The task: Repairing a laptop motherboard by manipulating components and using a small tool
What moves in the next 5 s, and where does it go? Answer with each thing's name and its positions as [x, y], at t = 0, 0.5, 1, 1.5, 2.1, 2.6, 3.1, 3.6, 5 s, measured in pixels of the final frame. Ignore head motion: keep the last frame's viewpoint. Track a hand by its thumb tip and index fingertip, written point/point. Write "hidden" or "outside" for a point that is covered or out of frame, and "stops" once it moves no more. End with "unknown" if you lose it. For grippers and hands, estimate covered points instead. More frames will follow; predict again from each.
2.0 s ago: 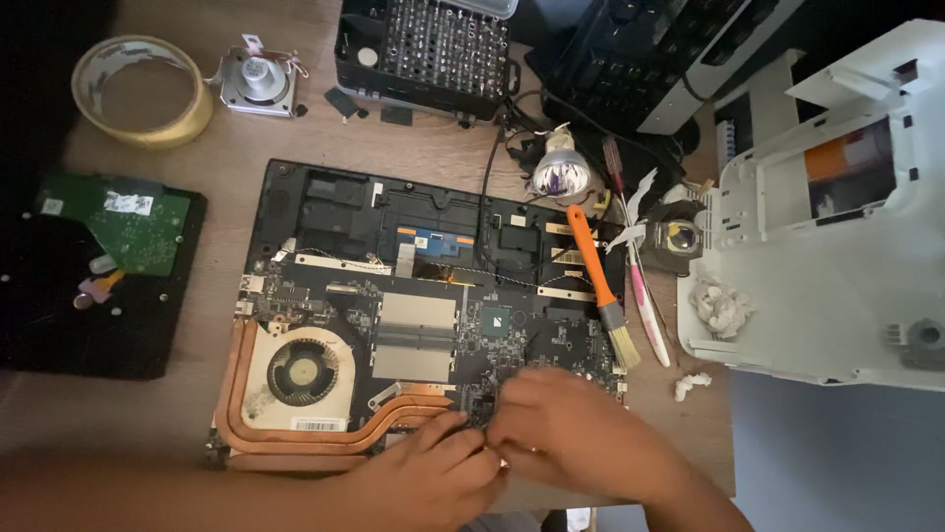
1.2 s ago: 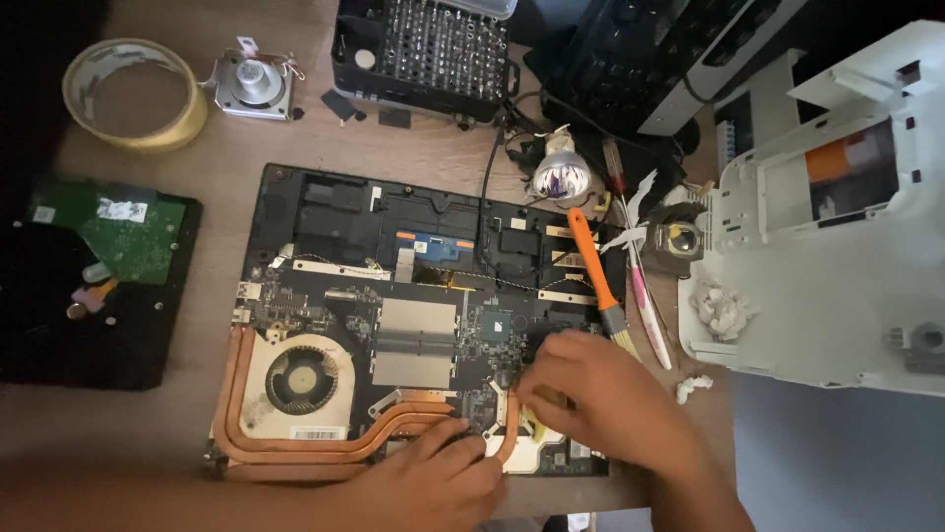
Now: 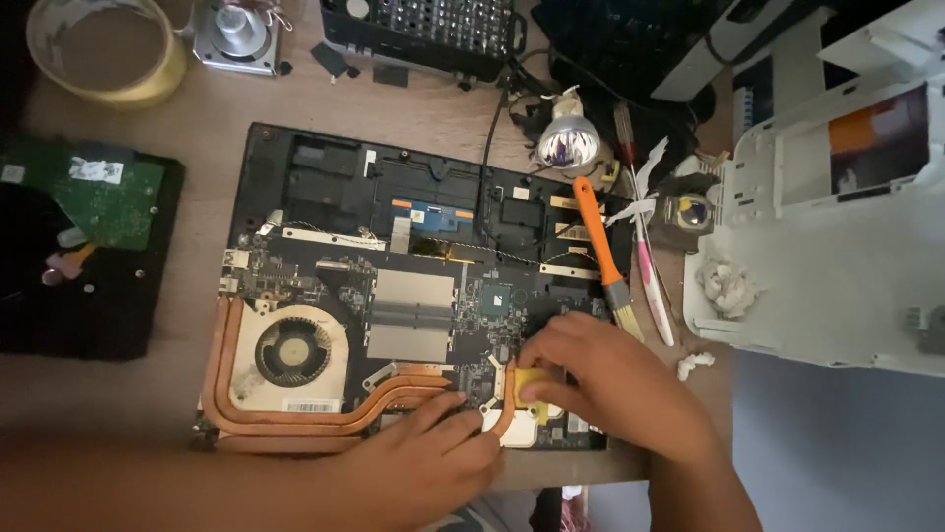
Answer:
small flat yellow tool: [533, 389] [534, 389] [530, 409] [531, 407] [532, 405] [525, 400] [528, 373] [539, 378] [538, 358]
left hand: [482, 462]/[484, 457] [483, 463]/[484, 458] [487, 457]/[492, 454] [490, 469]/[503, 458] [505, 459]/[490, 457] [498, 452]/[496, 435] [495, 463]/[505, 426] [486, 460]/[513, 424] [477, 487]/[494, 459]
right hand: [519, 391]/[527, 375] [524, 391]/[527, 373] [507, 416]/[510, 419] [520, 403]/[520, 412] [513, 411]/[506, 412] [509, 404]/[507, 409] [514, 379]/[515, 379] [522, 389]/[521, 384] [520, 369]/[527, 365]

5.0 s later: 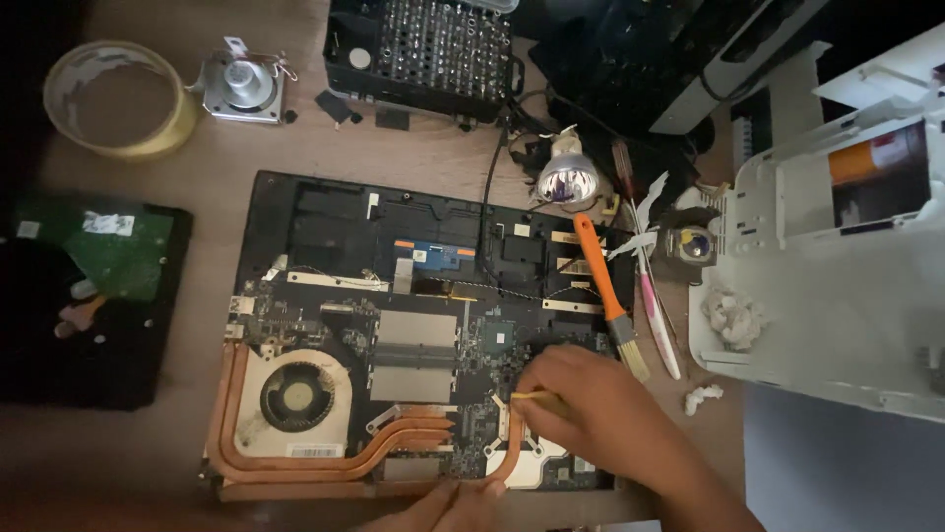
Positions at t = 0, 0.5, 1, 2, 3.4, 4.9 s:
small flat yellow tool: [537, 398] [531, 456] [524, 447] [519, 450] [535, 419] [546, 382]
left hand: [479, 527]/[495, 498] [476, 531]/[487, 508] [466, 510]/[491, 495] outside/[488, 496] outside/[499, 490] outside/[485, 514]
right hand: [519, 410]/[526, 405] [511, 454]/[509, 460] [512, 447]/[514, 455] [518, 441]/[523, 445] [517, 437]/[528, 437] [529, 393]/[535, 391]

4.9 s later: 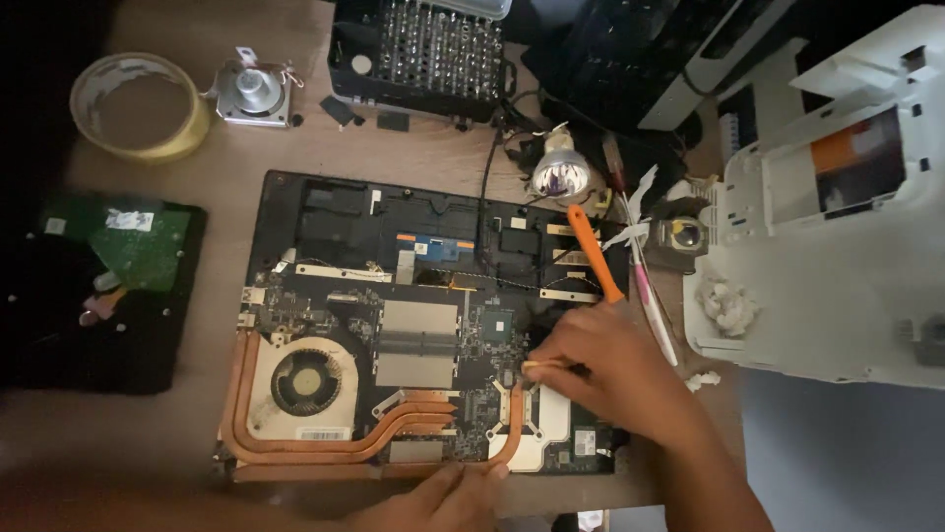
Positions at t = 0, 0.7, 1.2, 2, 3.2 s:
small flat yellow tool: [545, 365] hidden hidden [515, 452] [496, 467]
left hand: [489, 525]/[490, 498] [498, 515]/[504, 468] [491, 518]/[490, 493] outside [397, 450]/[407, 451]
right hand: [529, 376]/[534, 374] [506, 441]/[504, 448] [484, 460]/[480, 462] [498, 457]/[496, 460] [487, 460]/[500, 460]

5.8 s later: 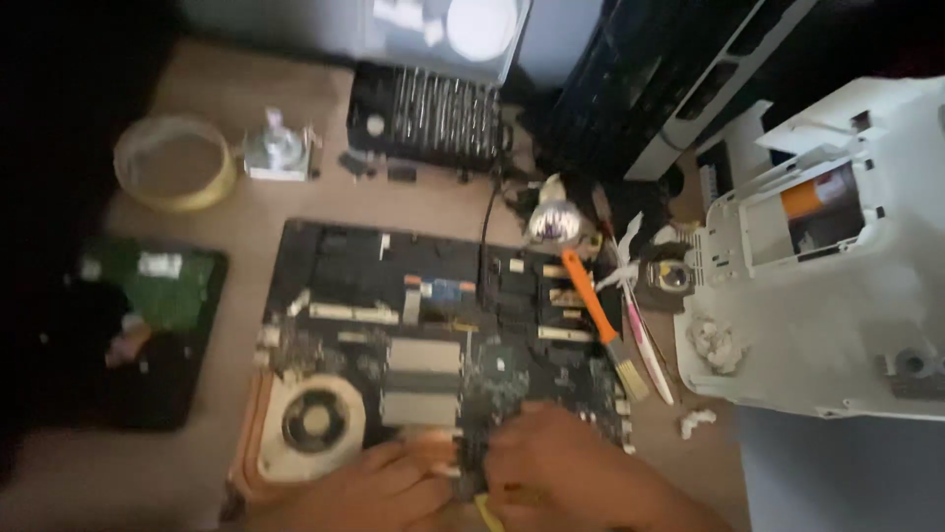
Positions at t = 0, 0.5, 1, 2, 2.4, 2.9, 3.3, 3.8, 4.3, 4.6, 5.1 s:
small flat yellow tool: [490, 510] [488, 506] [490, 486] [492, 445] [498, 470] [485, 475] [489, 477] [470, 511] [489, 503] [500, 498] [510, 492]
left hand: outside/[450, 517] [443, 508]/[437, 500] [439, 493]/[457, 478] [436, 515]/[454, 495] [442, 513]/[442, 501] outside/[458, 506] [428, 511]/[453, 494] [421, 515]/[445, 501] [415, 510]/[442, 502] [416, 518]/[442, 504] [417, 505]/[444, 503]
right hand: [498, 498]/[511, 505] [488, 501]/[499, 499] [496, 477]/[505, 470] [487, 442]/[496, 445] [484, 479]/[501, 473] [492, 472]/[486, 474] [495, 484]/[483, 471] [470, 508]/[479, 501] [457, 501]/[472, 503] [490, 499]/[496, 502] [495, 491]/[500, 500]

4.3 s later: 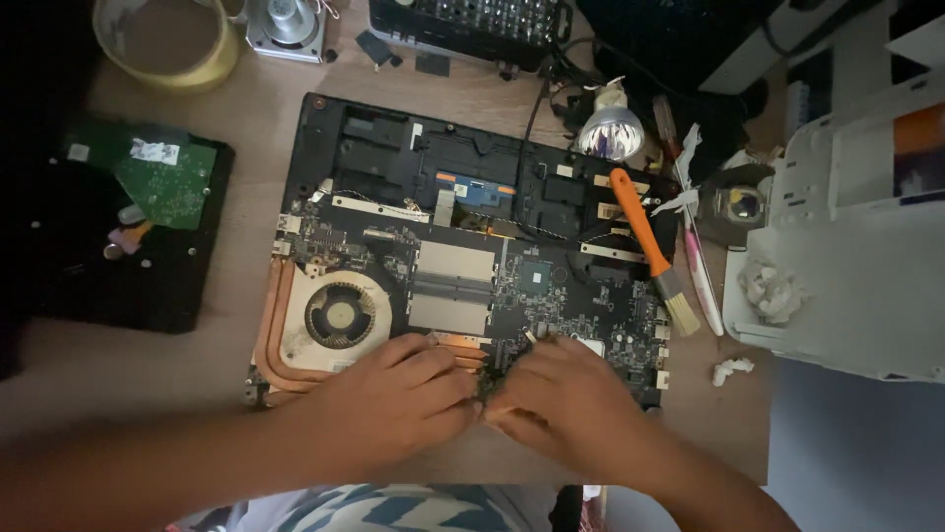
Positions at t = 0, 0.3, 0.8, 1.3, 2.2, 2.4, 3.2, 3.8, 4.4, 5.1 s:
small flat yellow tool: [519, 415] [530, 412] [543, 406] [551, 383] [576, 379] [550, 343] hidden hidden hidden hidden
left hand: [443, 412]/[471, 408] [442, 421]/[469, 411] [445, 408]/[472, 410] [433, 415]/[471, 413] [443, 409]/[469, 413] [442, 427]/[470, 417] [459, 468]/[474, 422] [465, 460]/[469, 425] stops
right hand: [486, 408]/[502, 412] [519, 412]/[526, 415] [527, 404]/[532, 413] [541, 379]/[556, 384] [555, 382]/[556, 398] [543, 353]/[553, 358] [458, 355]/[452, 362] [446, 366]/[440, 366] [450, 365]/[440, 364] [466, 360]/[456, 359]

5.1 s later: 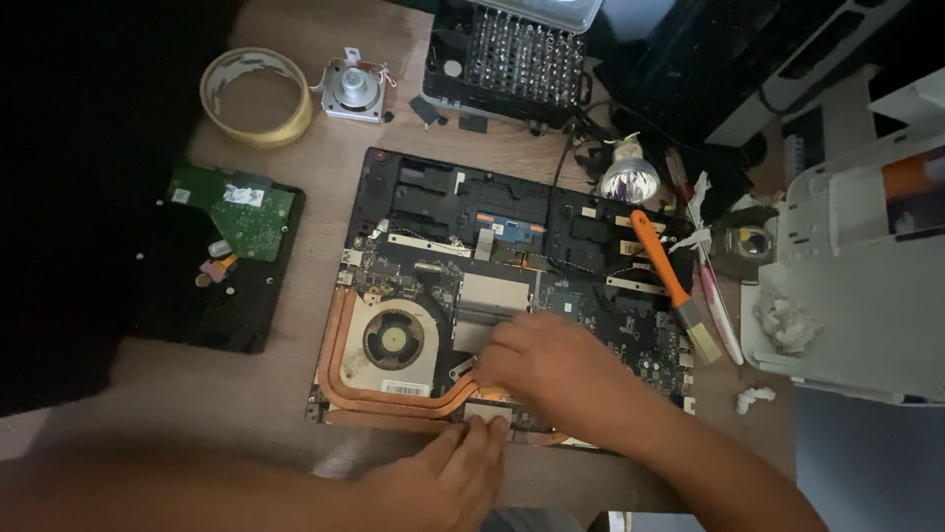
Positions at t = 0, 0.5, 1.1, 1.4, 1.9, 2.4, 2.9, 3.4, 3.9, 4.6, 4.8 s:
right hand: [496, 384]/[487, 382] [487, 379]/[477, 376] [485, 371]/[488, 375] [513, 377]/[506, 376] [535, 387]/[521, 387] [510, 384]/[505, 389] [489, 382]/[490, 386] [495, 393]/[457, 375] [459, 399]/[450, 380] [451, 406]/[455, 399] [450, 409]/[455, 403]

